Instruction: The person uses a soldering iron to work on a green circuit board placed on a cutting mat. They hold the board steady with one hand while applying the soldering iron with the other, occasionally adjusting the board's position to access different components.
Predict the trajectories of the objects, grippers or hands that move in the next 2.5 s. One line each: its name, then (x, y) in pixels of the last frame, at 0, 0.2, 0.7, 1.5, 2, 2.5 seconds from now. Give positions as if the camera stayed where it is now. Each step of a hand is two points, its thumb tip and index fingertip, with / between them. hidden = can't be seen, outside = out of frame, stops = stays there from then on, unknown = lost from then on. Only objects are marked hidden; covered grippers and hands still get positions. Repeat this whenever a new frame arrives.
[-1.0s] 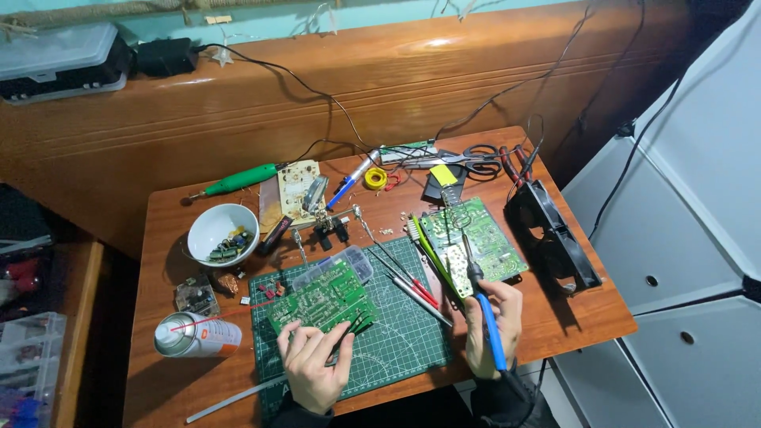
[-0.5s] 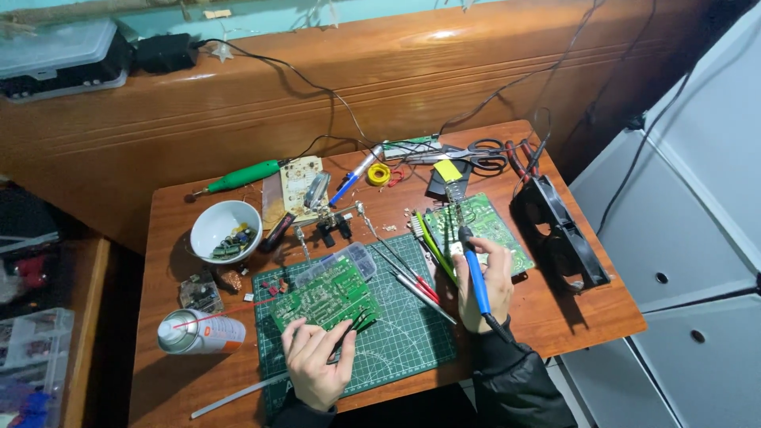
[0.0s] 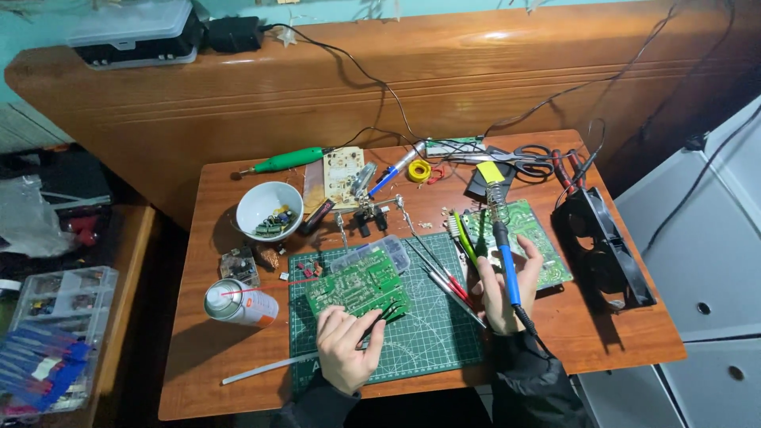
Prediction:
black tweezers: (377, 322) (380, 319) (383, 313) (384, 315) (354, 357) (358, 350)
left hand: (382, 320)/(381, 315) (384, 319)/(383, 312) (385, 312)/(386, 303) (383, 316)/(384, 306) (362, 356)/(359, 349) (371, 346)/(363, 338)
right hand: (482, 260)/(517, 239) (482, 276)/(525, 250) (479, 306)/(530, 277) (452, 307)/(459, 288) (450, 302)/(457, 300) (458, 304)/(460, 297)

